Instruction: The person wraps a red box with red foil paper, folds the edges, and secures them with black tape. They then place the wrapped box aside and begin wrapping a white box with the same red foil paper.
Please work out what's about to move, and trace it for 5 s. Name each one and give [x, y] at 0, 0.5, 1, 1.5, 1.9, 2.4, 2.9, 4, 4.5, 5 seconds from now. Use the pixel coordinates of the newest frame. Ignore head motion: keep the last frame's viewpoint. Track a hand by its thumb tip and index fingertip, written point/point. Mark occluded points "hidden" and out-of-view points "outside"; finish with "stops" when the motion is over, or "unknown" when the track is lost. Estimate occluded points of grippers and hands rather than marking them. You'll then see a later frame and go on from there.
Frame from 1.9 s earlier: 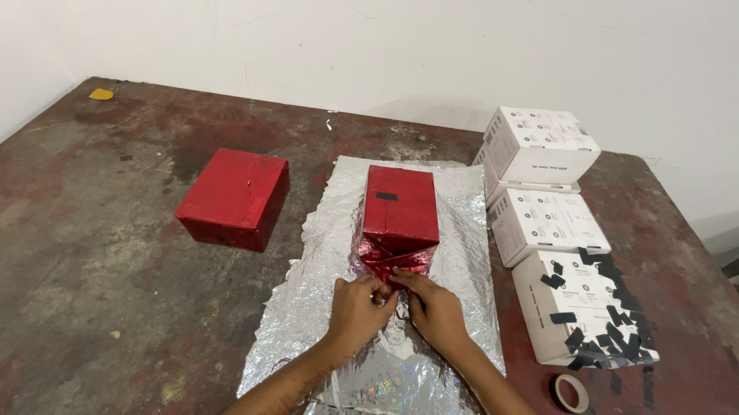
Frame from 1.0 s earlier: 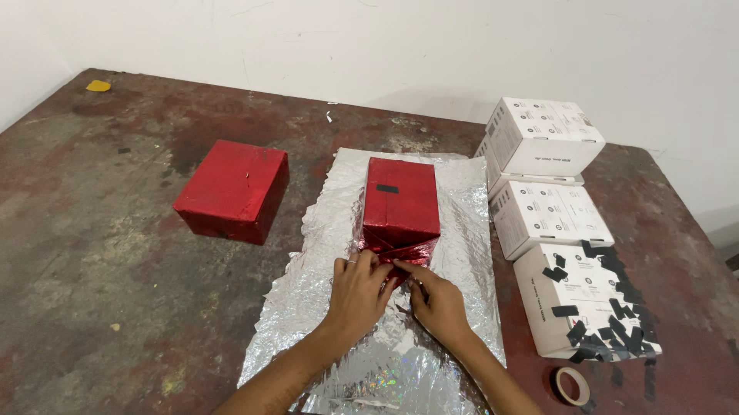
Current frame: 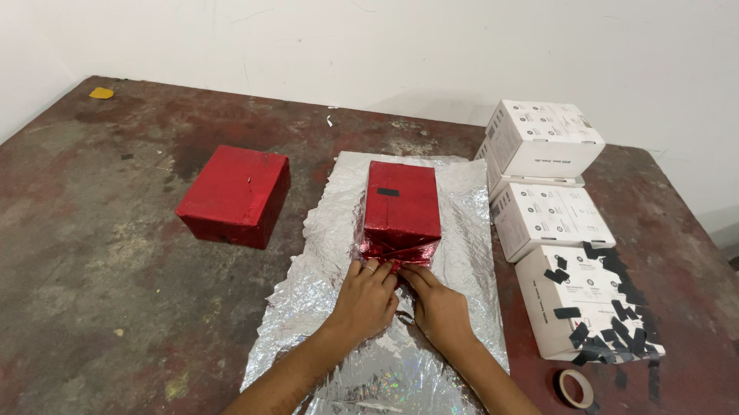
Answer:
left hand: [393, 294]/[390, 282] [391, 294]/[390, 279] [383, 265]/[379, 257] [386, 265]/[387, 256] [383, 264]/[384, 256] [383, 267]/[383, 262] [384, 268]/[379, 265] [383, 269]/[383, 262] [384, 268]/[382, 253] [378, 259]/[374, 253]
right hand: [419, 294]/[401, 268] [436, 288]/[421, 262] [422, 294]/[413, 266] stops

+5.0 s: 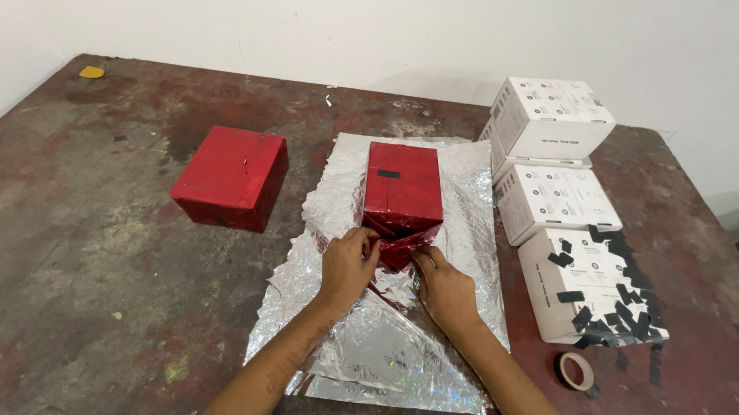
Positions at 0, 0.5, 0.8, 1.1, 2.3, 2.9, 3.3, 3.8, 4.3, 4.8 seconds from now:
left hand: [378, 244]/[374, 238] [393, 264]/[390, 260] [395, 267]/[391, 266] [387, 248]/[387, 239] [394, 270]/[389, 250] [394, 271]/[382, 258] [395, 272]/[382, 256] [382, 258]/[379, 257] [382, 260]/[379, 258] [384, 263]/[379, 260]
right hand: [424, 275]/[416, 253] [424, 273]/[417, 250] [424, 278]/[410, 249] [423, 279]/[411, 252] [425, 273]/[415, 247] [438, 273]/[427, 247] [433, 274]/[417, 258] [419, 292]/[401, 277] [418, 291]/[401, 277] [416, 284]/[399, 258]

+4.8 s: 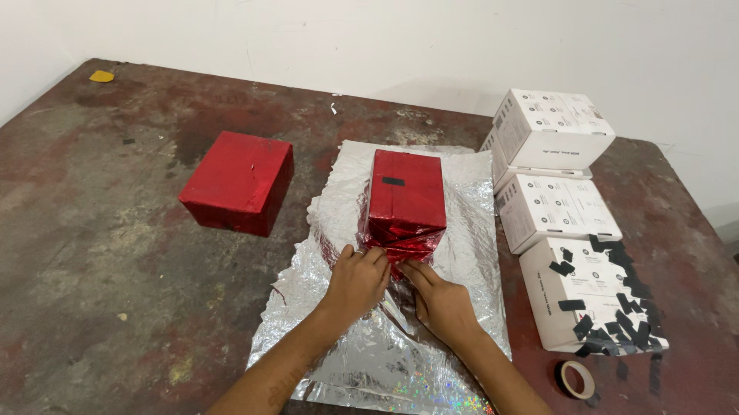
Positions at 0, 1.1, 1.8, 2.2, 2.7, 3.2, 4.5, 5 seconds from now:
left hand: [387, 268]/[383, 265] [388, 265]/[383, 263] [389, 264]/[385, 256] [399, 278]/[410, 260] [384, 266]/[393, 245] [381, 267]/[392, 245] [356, 248]/[362, 245] [392, 276]/[406, 254]
right hand: [419, 290]/[402, 263] [433, 283]/[420, 263] [416, 298]/[404, 284] [418, 297]/[409, 284] [420, 288]/[405, 273] [415, 277]/[409, 257] [421, 281]/[412, 259] [420, 280]/[415, 259]

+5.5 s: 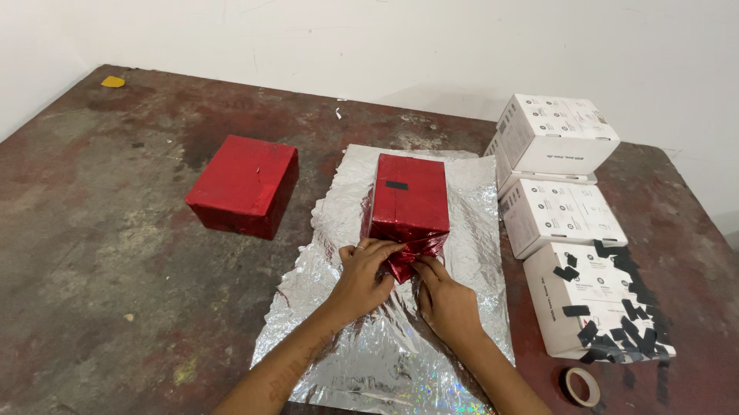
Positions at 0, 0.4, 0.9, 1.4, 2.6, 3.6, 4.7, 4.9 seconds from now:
left hand: [388, 276]/[402, 245] [385, 276]/[397, 247] [385, 274]/[394, 249] [383, 273]/[393, 251] [378, 273]/[396, 250] [377, 273]/[397, 252] [383, 276]/[389, 266] [383, 276]/[390, 267]
right hand: [423, 285]/[417, 263] [444, 261]/[438, 242] [443, 263]/[437, 241] [433, 275]/[421, 243] [442, 274]/[447, 237] [426, 280]/[407, 247] [424, 288]/[412, 278] [416, 299]/[402, 288]

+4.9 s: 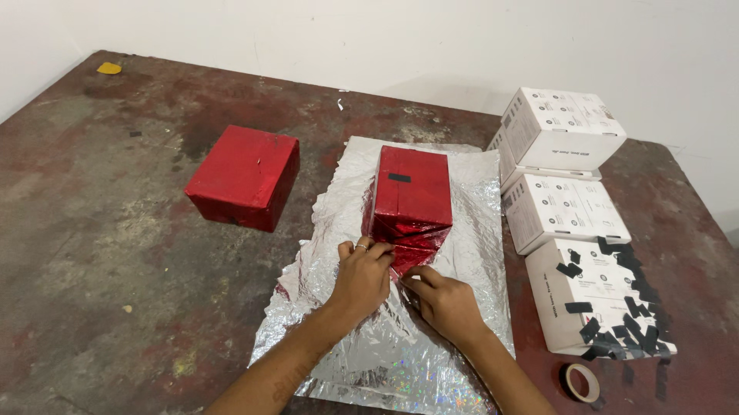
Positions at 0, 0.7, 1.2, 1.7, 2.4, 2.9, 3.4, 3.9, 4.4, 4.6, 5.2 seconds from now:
left hand: [386, 268]/[392, 259] [363, 251]/[365, 248] [384, 273]/[388, 268] [384, 270]/[388, 266] [364, 254]/[366, 254] [362, 254]/[362, 253] [380, 277]/[399, 256] [384, 278]/[397, 258] [384, 274]/[399, 256] [392, 281]/[397, 259] [405, 283]/[398, 257]
right hand: [419, 292]/[405, 281] [424, 286]/[406, 273] [424, 287]/[407, 273] [421, 292]/[405, 275] [422, 291]/[407, 282] [420, 290]/[406, 281] [419, 291]/[408, 282] [432, 282]/[414, 260] [448, 274]/[435, 257] [450, 275]/[436, 257] [438, 282]/[423, 272]

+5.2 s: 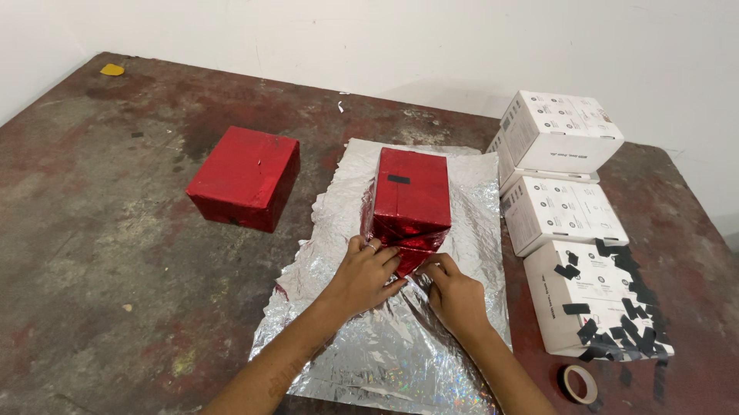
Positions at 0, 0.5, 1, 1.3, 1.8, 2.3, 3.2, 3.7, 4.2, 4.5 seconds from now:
piece of black tape: [567, 271] [567, 271] [567, 271] [567, 271] [567, 271] [567, 271] [567, 271] [570, 269] [446, 242] [407, 240]
left hand: [403, 283]/[396, 258] [384, 278]/[402, 264] [394, 278]/[401, 264] [393, 253]/[404, 241] [403, 244]/[410, 224] [399, 239]/[382, 181] [396, 238]/[385, 188] stops
right hand: [436, 282]/[421, 272] [435, 280]/[421, 273] [439, 279]/[426, 269] [430, 283]/[420, 266] [432, 284]/[413, 259] [433, 281]/[412, 255] [581, 274]/[558, 253] [576, 271]/[571, 259] [450, 246]/[452, 223] [414, 248]/[415, 236]

